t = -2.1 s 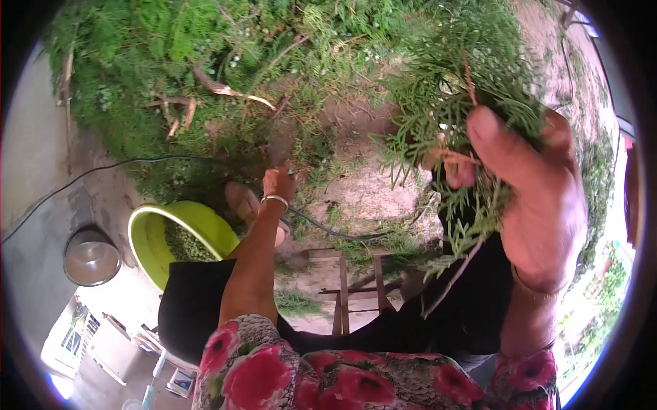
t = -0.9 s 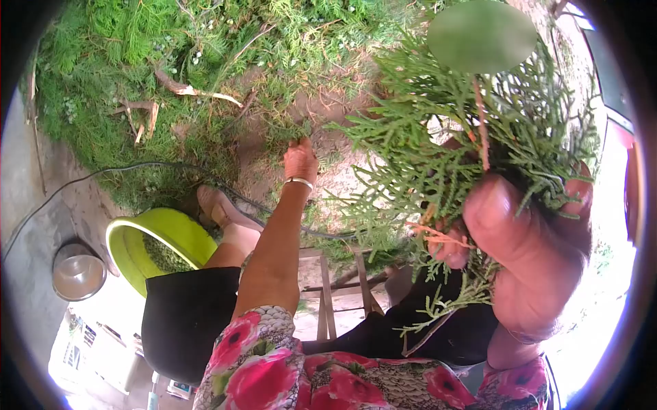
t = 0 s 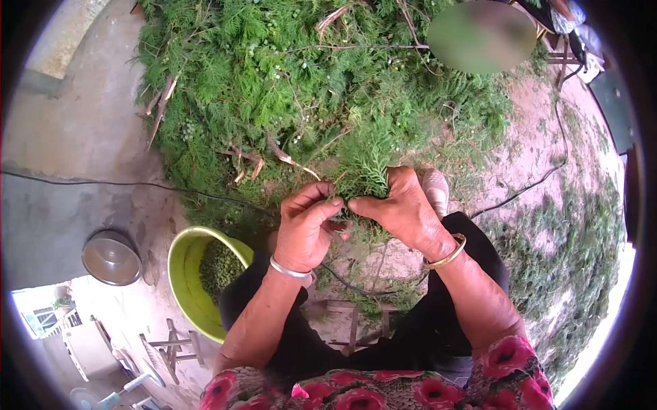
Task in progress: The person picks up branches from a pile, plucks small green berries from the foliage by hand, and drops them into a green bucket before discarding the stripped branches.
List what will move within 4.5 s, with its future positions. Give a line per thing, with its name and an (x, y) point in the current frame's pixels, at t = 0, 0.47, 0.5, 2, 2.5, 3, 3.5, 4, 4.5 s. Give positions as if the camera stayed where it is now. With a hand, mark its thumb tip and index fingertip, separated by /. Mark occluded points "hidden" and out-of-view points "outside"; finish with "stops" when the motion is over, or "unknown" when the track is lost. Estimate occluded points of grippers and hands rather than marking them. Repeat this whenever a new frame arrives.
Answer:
leafy cypress branch: hidden hidden hidden hidden hidden (372, 86) (372, 86) (372, 86) (393, 97)
left hand: (335, 199)/(337, 189) (338, 197)/(340, 193) (340, 201)/(343, 197) (211, 267)/(198, 255) (287, 191)/(275, 175) (343, 99)/(335, 84) (361, 137)/(349, 107) (381, 105)/(357, 90) (373, 141)/(362, 136)
right hand: (355, 202)/(360, 199) (348, 210)/(349, 201) (346, 217)/(347, 206) (589, 273)/(590, 275) (348, 230)/(373, 209) (373, 225)/(373, 211) (387, 195)/(390, 187) (403, 178)/(405, 161) (398, 187)/(400, 176)

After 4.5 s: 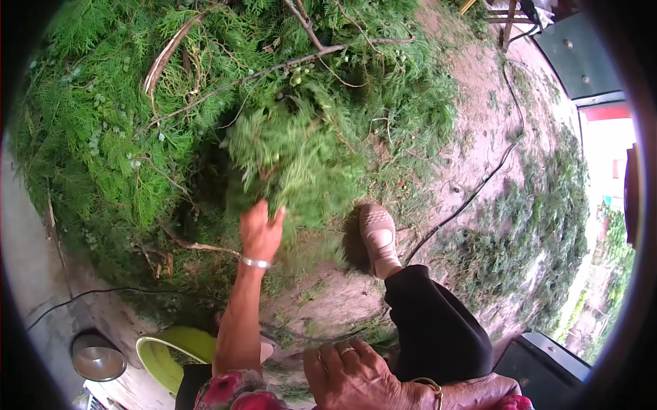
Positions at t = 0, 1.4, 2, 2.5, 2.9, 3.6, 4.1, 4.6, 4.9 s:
leafy cypress branch: (293, 164) (317, 183) hidden hidden hidden hidden hidden hidden hidden
bushy cypress branch with berries: (298, 92) (320, 122) (265, 230) (255, 237) stops
forked cypress sprig with berries: hidden hidden hidden hidden (256, 283) outside outside outside (204, 408)
left hand: (284, 212)/(267, 207) (300, 149)/(292, 139) (235, 311)/(227, 291) (263, 290)/(251, 285) (268, 301)/(261, 304) outside (130, 394)/(139, 387) outside outside
right hand: (324, 377)/(323, 360) (331, 362)/(330, 336) (335, 395)/(331, 379) (320, 401)/(321, 396) (329, 396)/(325, 389) outside outside outside outside

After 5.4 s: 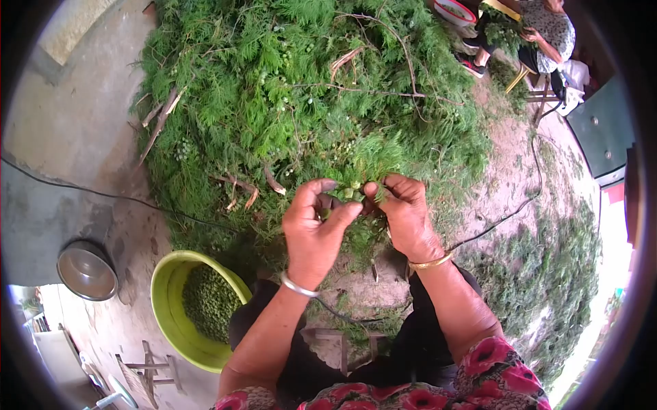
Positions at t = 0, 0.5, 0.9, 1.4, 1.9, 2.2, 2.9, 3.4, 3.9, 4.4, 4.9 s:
forked cypress sprig with berries: (366, 179) (366, 197) (385, 199) (376, 206) (376, 208) (370, 212) (394, 185) (377, 187) (379, 184) (377, 199) (382, 186)
handful of green berries: (324, 212) (314, 207) (304, 203) hidden hidden hidden hidden hidden hidden (319, 199) hidden
left hand: (349, 204)/(334, 184) (343, 195)/(340, 194) (292, 183)/(302, 185) (362, 206)/(361, 194) (340, 197)/(343, 182) (337, 189)/(337, 197) (368, 207)/(364, 202) (371, 212)/(368, 204) (370, 218)/(369, 216) (313, 186)/(324, 183) (351, 213)/(351, 207)
right hand: (370, 186)/(378, 202) (358, 202)/(365, 215) (397, 176)/(410, 198) (385, 186)/(386, 203) (391, 193)/(400, 216) (375, 201)/(383, 219) (399, 174)/(395, 177) (382, 187)/(384, 192) (374, 193)/(385, 208) (380, 193)/(381, 204) (391, 173)/(391, 183)

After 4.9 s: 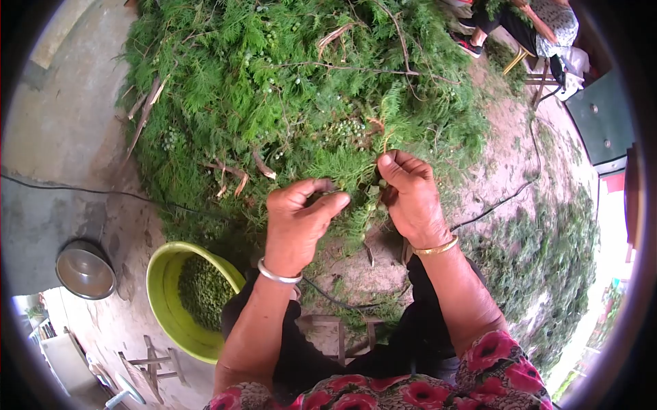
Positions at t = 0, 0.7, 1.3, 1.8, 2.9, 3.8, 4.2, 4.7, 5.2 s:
forked cypress sprig with berries: (372, 169) (368, 181) (391, 167) (383, 187) outside outside outside outside outside
handful of green berries: hidden hidden (288, 198) (222, 234) hidden hidden hidden hidden hidden
left hand: (339, 199)/(338, 192) (338, 186)/(334, 195) (277, 180)/(299, 177) (208, 214)/(221, 207) outside outside outside outside outside
right hand: (382, 155)/(381, 165) (377, 162)/(376, 171) (395, 157)/(393, 167) (391, 170)/(384, 169) outside outside outside outside outside

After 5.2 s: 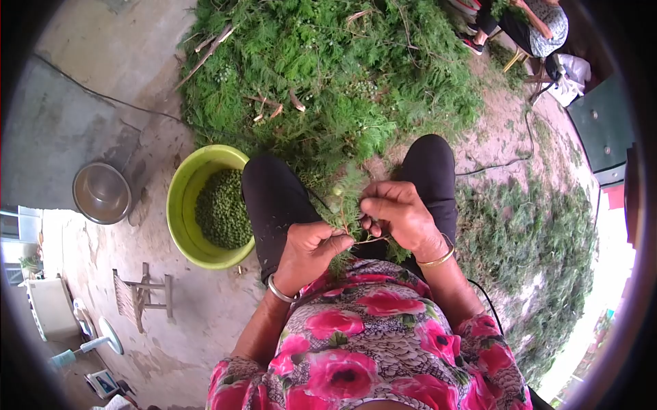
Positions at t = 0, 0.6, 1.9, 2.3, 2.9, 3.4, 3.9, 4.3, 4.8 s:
forked cypress sprig with berries: (349, 217) (351, 225) (359, 231) (373, 246) (373, 250) (374, 251) (364, 246) (357, 239) (304, 197)
handful of green berries: hidden hidden hidden hidden hidden hidden (422, 180) (205, 158) hidden
left hand: (349, 242)/(342, 239) (346, 245)/(340, 242) (347, 242)/(340, 243) (346, 243)/(340, 241) (347, 247)/(342, 246) (351, 249)/(344, 250) (340, 249)/(330, 253) (326, 241)/(321, 236) (287, 205)/(287, 208)
right hand: (366, 203)/(359, 204) (357, 225)/(359, 229) (360, 228)/(358, 217) (387, 176)/(384, 188) (375, 188)/(377, 195) (356, 225)/(355, 219) (411, 167)/(410, 166) (264, 84)/(272, 82) (341, 211)/(339, 206)

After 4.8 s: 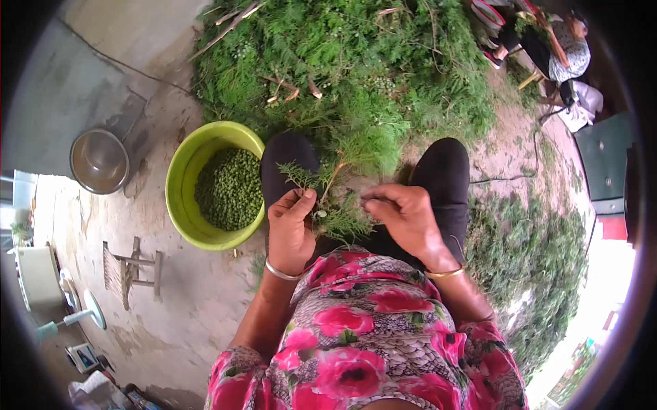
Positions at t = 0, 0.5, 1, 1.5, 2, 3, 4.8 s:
forked cypress sprig with berries: (331, 184) (347, 187) (346, 189) (355, 190) (286, 160) (300, 180) (425, 170)
left hand: (312, 191)/(311, 194) (335, 208)/(337, 204) (330, 210)/(331, 202) (341, 210)/(343, 207) (277, 192)/(285, 189) (310, 207)/(311, 204) (329, 186)/(339, 190)
right hand: (369, 204)/(367, 198) (357, 211)/(357, 207) (401, 191)/(386, 187) (360, 212)/(362, 213) (411, 173)/(403, 172) (341, 225)/(337, 219) (464, 176)/(460, 174)

